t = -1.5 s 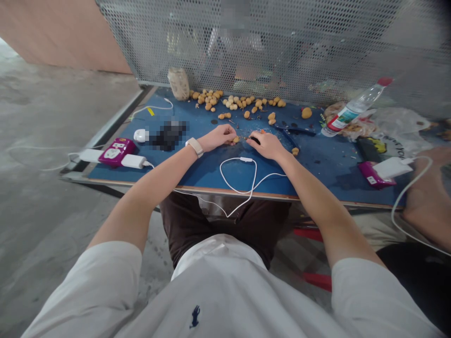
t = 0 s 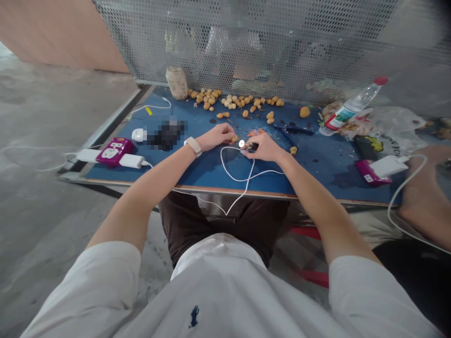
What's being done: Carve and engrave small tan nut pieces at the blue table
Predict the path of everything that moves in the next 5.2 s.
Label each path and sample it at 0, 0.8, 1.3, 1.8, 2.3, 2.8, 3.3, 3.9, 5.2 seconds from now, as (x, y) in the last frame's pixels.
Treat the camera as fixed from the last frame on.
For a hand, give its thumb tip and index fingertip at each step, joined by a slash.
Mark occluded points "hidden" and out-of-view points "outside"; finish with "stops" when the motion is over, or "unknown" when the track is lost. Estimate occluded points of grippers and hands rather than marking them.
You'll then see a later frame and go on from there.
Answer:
black-handled carving tool: (252, 146) (257, 138) (250, 141) (248, 142) (246, 145) (245, 146) (249, 143) (253, 143) (263, 137)
right hand: (242, 154)/(242, 153) (247, 139)/(247, 135) (244, 142)/(241, 142) (244, 143)/(243, 144) (242, 145)/(242, 147) (242, 146)/(240, 147) (245, 143)/(241, 147) (242, 145)/(241, 148) (258, 122)/(260, 121)

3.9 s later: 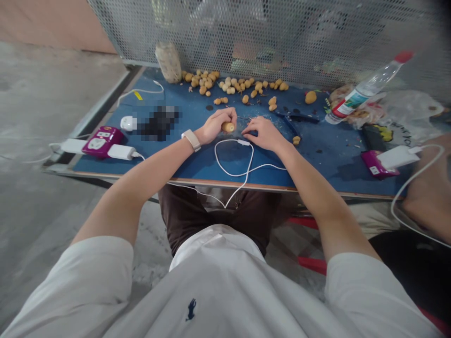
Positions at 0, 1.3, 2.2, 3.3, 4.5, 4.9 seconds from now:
small tan nut piece: (228, 127) hidden (223, 112) hidden (230, 134) (217, 116)
black-handled carving tool: (253, 132) (264, 126) (265, 120) (254, 123) (227, 110) (234, 113)
left hand: (234, 117)/(231, 124) (227, 122)/(230, 122) (219, 118)/(225, 112) (216, 116)/(217, 112) (234, 141)/(233, 141) (220, 120)/(218, 123)
right hand: (241, 134)/(240, 138) (259, 109)/(261, 108) (260, 124)/(260, 118) (253, 129)/(249, 121) (226, 116)/(226, 115) (231, 120)/(232, 120)

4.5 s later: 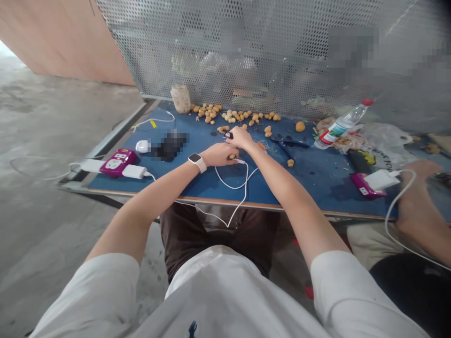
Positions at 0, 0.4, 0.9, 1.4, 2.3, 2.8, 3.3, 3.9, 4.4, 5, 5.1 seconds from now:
small tan nut piece: (232, 156) (221, 141) (214, 138) (228, 144) (222, 138) (224, 139) (224, 140) stops
black-handled carving tool: (229, 135) (235, 138) (229, 137) (242, 142) (246, 144) (246, 144) (246, 145) (242, 145) (241, 146) (245, 145) (245, 146)
left hand: (236, 162)/(235, 162) (223, 144)/(221, 146) (215, 142)/(215, 142) (230, 147)/(232, 146) (227, 140)/(229, 140) (228, 140)/(230, 142) (228, 141)/(230, 143) (227, 143)/(228, 145) stops
right hand: (228, 140)/(228, 140) (233, 144)/(233, 144) (229, 143)/(228, 143) (234, 147)/(240, 147) (235, 146)/(233, 144) stops

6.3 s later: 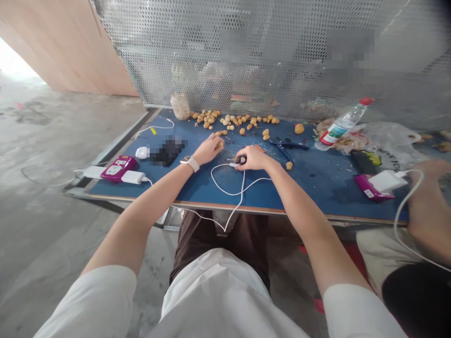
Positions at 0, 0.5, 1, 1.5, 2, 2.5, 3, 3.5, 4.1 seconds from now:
black-handled carving tool: (241, 160) (239, 161) (246, 149) stops
right hand: (235, 169)/(237, 167) (234, 167)/(231, 164) (237, 152)/(235, 152) stops

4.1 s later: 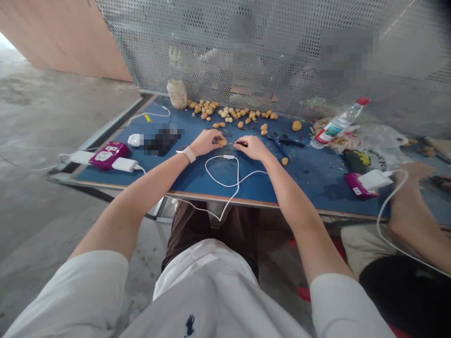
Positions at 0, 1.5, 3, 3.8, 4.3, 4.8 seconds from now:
small tan nut piece: (223, 143) (220, 139) (224, 130) (221, 131) stops
left hand: (221, 146)/(223, 142) (226, 122)/(220, 140) (226, 132)/(217, 127) (224, 121)/(221, 127) (224, 122)/(220, 132) (225, 121)/(219, 133)
right hand: (233, 145)/(232, 146) (224, 141)/(228, 148) (232, 134)/(231, 144) (231, 134)/(231, 144) (228, 138)/(230, 147) (225, 138)/(230, 148)

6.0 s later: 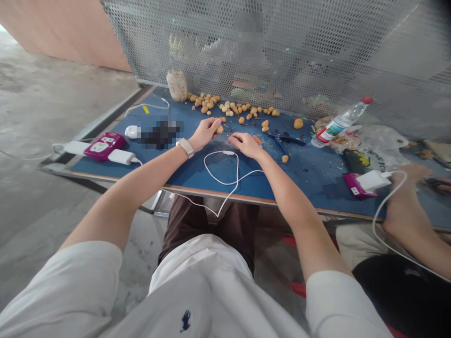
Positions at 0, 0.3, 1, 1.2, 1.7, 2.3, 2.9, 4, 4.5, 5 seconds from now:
small tan nut piece: (220, 130) (220, 129) (218, 128) (220, 129) (220, 129) (220, 128) (219, 127) (224, 131) (224, 152) (226, 153)
left hand: (224, 117)/(216, 129) (224, 117)/(216, 129) (219, 117)/(214, 126) (220, 119)/(215, 128) (220, 120)/(215, 128) (220, 120)/(216, 127) (220, 119)/(215, 126) (223, 127)/(221, 130) (227, 156)/(223, 155) (226, 153)/(224, 155)
right hand: (224, 136)/(229, 144) (225, 135)/(229, 143) (224, 135)/(229, 145) (224, 136)/(229, 145) (224, 136)/(229, 145) (226, 134)/(230, 145) (228, 131)/(231, 143) (227, 140)/(231, 142) (234, 138)/(237, 139) (233, 138)/(234, 138)

